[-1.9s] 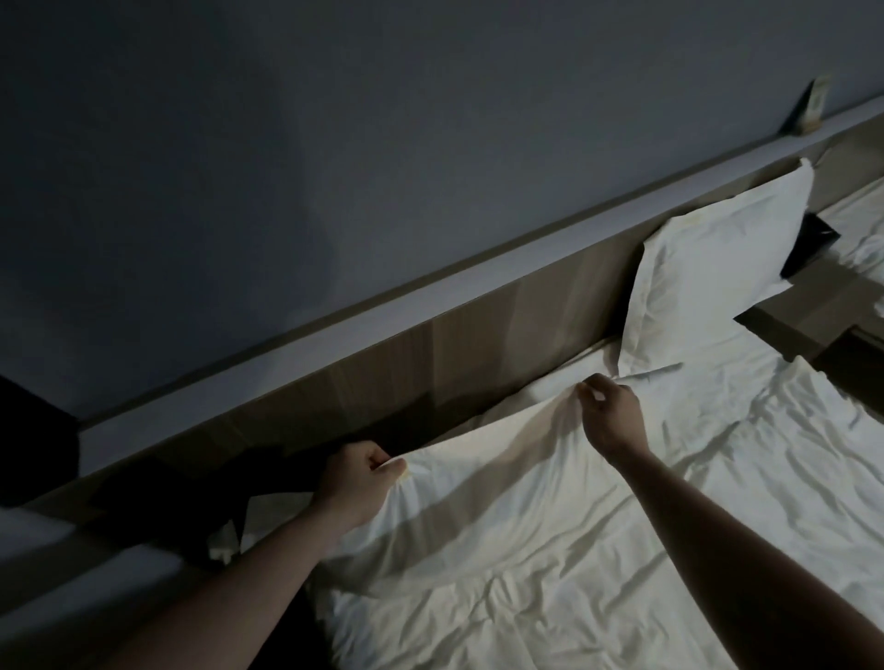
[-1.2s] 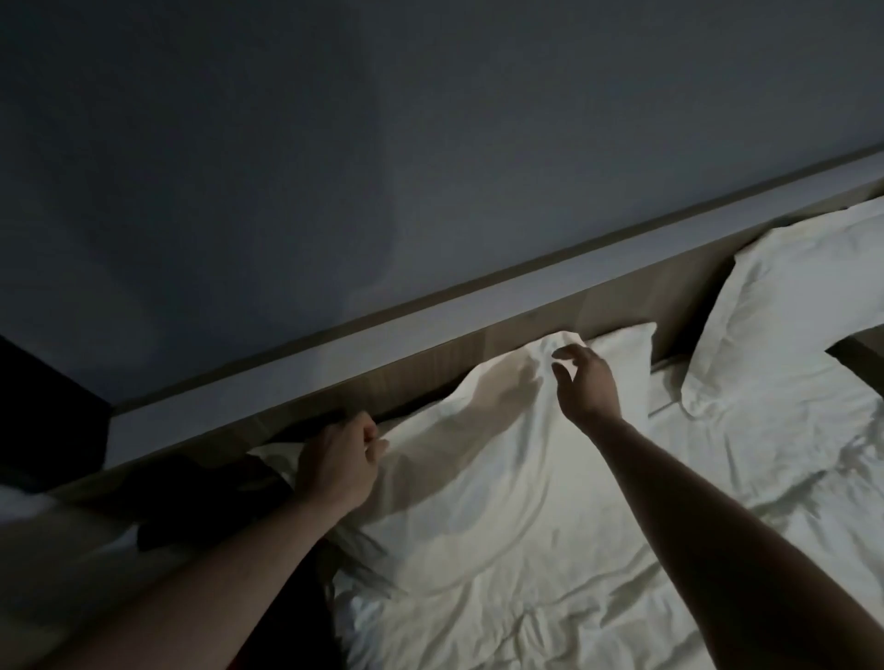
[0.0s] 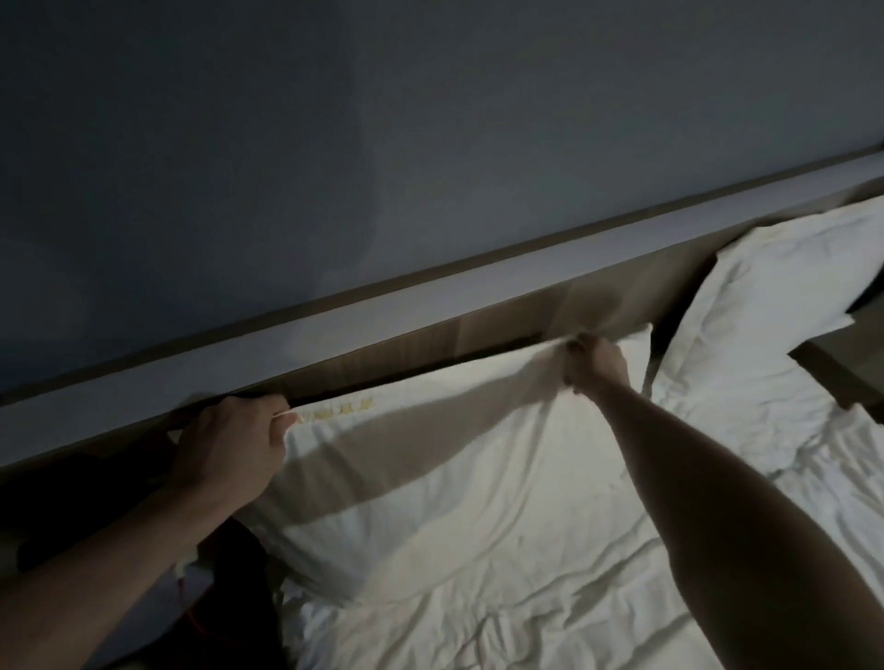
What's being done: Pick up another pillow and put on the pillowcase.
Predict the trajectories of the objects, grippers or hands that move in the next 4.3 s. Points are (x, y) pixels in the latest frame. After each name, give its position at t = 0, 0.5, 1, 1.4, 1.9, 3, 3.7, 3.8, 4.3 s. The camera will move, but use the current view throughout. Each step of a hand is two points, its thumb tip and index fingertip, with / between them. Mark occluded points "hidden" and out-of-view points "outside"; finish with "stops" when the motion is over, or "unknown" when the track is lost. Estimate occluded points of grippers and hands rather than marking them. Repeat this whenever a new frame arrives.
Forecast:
white pillow with gold lettering: (442, 477) (429, 477) (432, 468) (440, 457) (439, 460) (455, 471) (459, 452) (456, 452) (476, 443)
left hand: (288, 412)/(278, 425) (283, 422)/(271, 439) (287, 421)/(271, 429) (284, 420)/(268, 427) (285, 418)/(270, 424) (287, 416)/(272, 420) (273, 403)/(260, 412) (277, 404)/(260, 412) (307, 509)/(324, 478)
right hand: (570, 349)/(562, 354) (562, 339)/(555, 332) (605, 344)/(608, 331) (605, 302)/(607, 313) (565, 353)/(567, 341) (605, 381)/(631, 357) (634, 287)/(624, 288) (618, 288)/(612, 291) (557, 374)/(564, 349)

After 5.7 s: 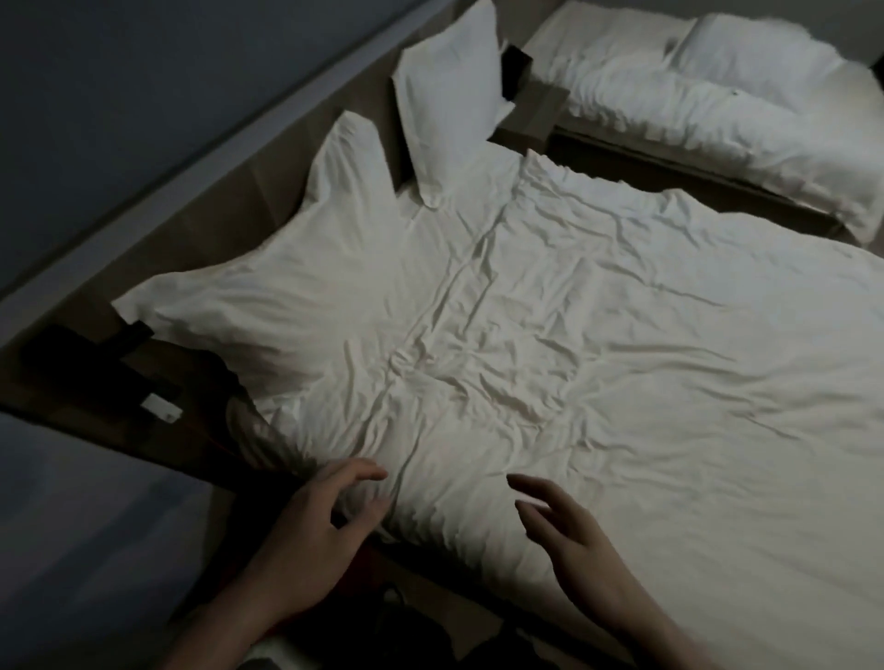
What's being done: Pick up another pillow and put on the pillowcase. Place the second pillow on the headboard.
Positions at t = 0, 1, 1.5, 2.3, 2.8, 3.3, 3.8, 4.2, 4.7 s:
left hand: (392, 505)/(395, 487) outside outside outside outside outside outside outside outside
right hand: (524, 514)/(510, 489) outside outside outside outside outside outside outside outside

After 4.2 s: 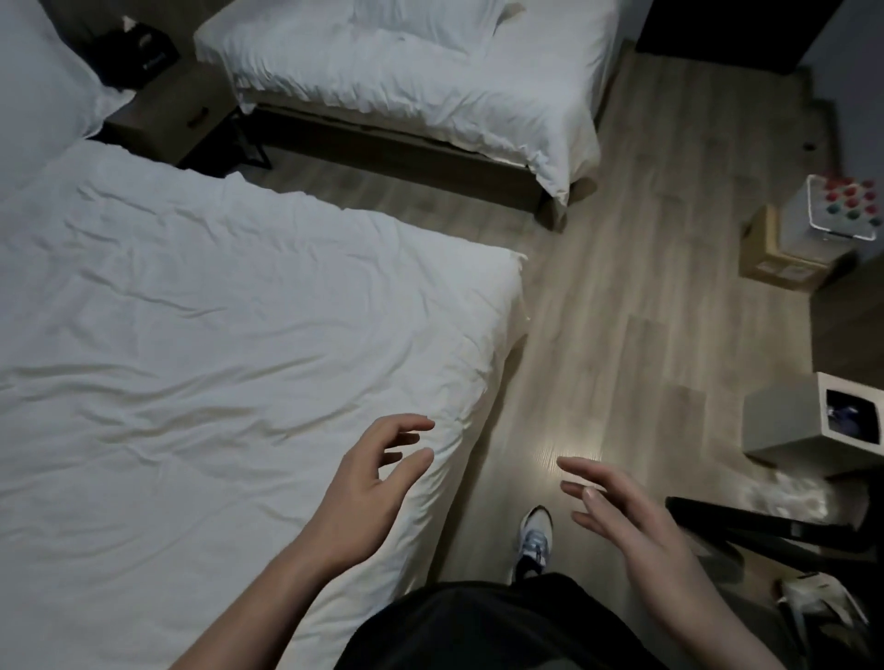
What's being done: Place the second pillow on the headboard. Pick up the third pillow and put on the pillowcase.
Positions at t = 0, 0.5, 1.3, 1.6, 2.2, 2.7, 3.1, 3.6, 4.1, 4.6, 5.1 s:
left hand: (429, 441)/(439, 417) (493, 239)/(497, 224) (599, 39)/(595, 39) (608, 4)/(601, 4) outside outside outside outside outside outside outside
right hand: (595, 479)/(568, 455) (629, 209)/(602, 207) (685, 27)/(664, 40) outside outside outside outside outside outside outside outside

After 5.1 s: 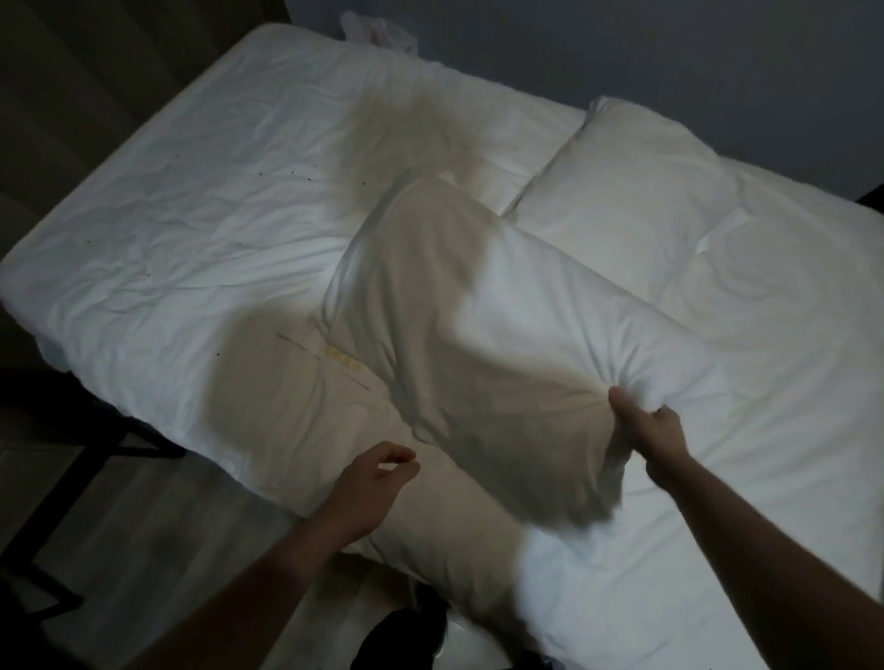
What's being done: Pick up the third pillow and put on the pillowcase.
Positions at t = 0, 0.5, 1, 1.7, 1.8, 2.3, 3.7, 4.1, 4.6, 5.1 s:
white pillow with gold lettering: (511, 352) (472, 481) (395, 617) outside outside (211, 611) outside outside (5, 314) (77, 310)
left hand: (414, 465)/(414, 462) (416, 515)/(376, 501) outside/(382, 569) outside outside outside outside outside outside outside
right hand: (612, 392)/(615, 408) (569, 549)/(570, 549) (580, 548)/(579, 490) (500, 656)/(481, 538) (439, 630)/(483, 552) (98, 653)/(154, 644) outside outside outside outside

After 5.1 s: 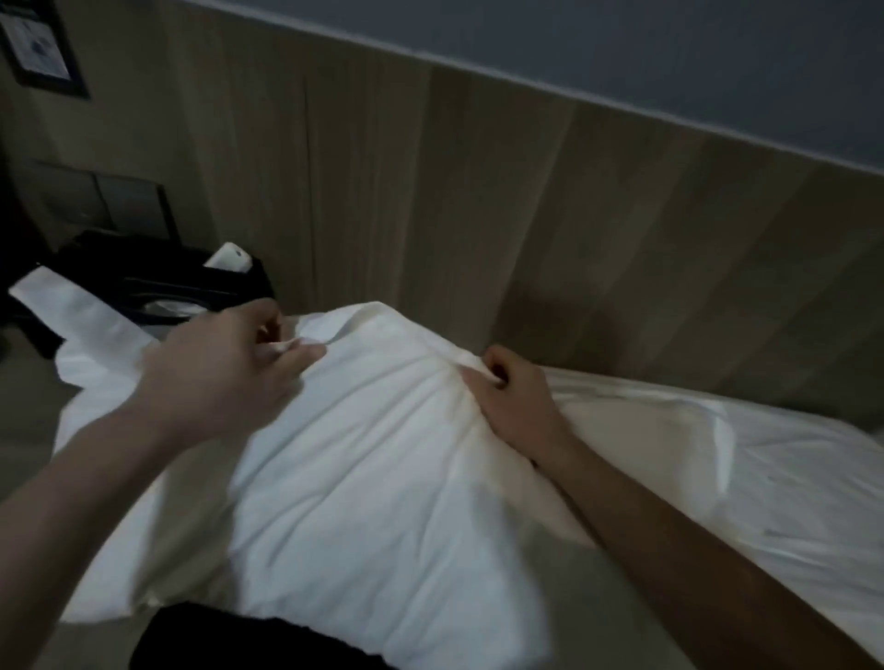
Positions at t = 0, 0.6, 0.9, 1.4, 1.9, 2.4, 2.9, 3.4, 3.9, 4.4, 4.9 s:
white pillow with gold lettering: (394, 497) (418, 515) (422, 488) (484, 370) (499, 300) (495, 257) (481, 275) (480, 279) (493, 285) (488, 303) (491, 299)
left hand: (317, 342)/(269, 351) (289, 278)/(225, 317) (260, 222)/(233, 266) (343, 111)/(306, 159) (379, 123)/(342, 156) (392, 79)/(365, 98) (348, 145)/(306, 137) (305, 97)/(280, 102) (301, 101)/(288, 88) (291, 241)/(272, 250) (338, 139)/(330, 103)
right hand: (465, 367)/(497, 387) (575, 396)/(599, 413) (625, 344)/(646, 370) (667, 254)/(677, 269) (641, 204)/(651, 209) (641, 150)/(642, 155) (697, 214)/(692, 220) (739, 183)/(738, 194) (711, 196)/(723, 187) (687, 295)/(703, 308) (711, 198)/(723, 174)

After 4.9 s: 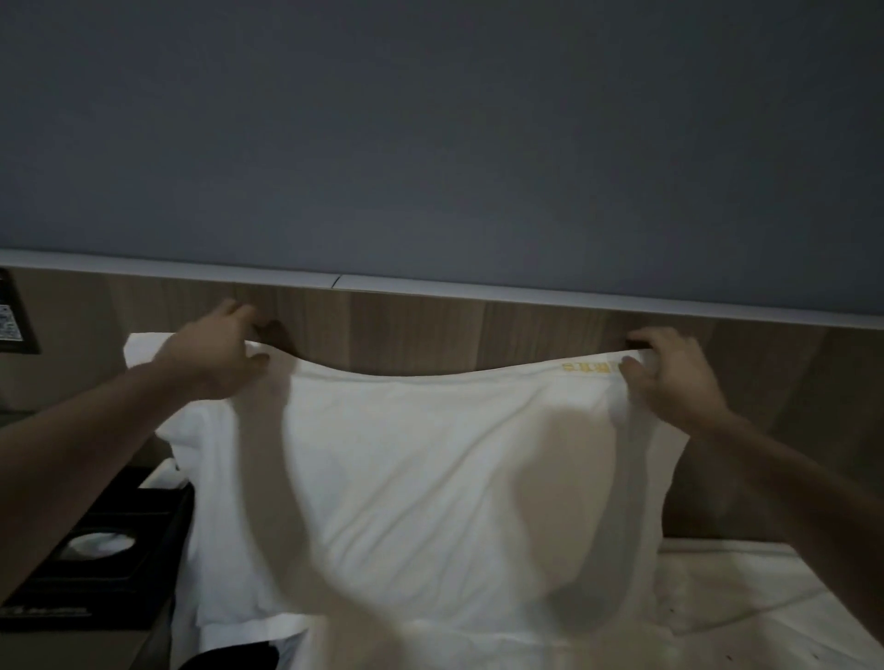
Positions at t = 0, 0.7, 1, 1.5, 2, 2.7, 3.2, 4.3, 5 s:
white pillow with gold lettering: (428, 497) (434, 504) (424, 478) (430, 495) (429, 492) (429, 498) (409, 495) stops
left hand: (265, 360)/(259, 328) (295, 402)/(299, 382) (304, 346)/(296, 357) (285, 404)/(258, 371) (254, 483)/(226, 471) (273, 495)/(225, 469) outside/(294, 633) outside unknown
right hand: (627, 363)/(632, 339) (598, 401)/(592, 384) (605, 356)/(609, 359) (609, 404)/(638, 372) (597, 500)/(646, 494) (598, 515)/(631, 517) outside outside unknown

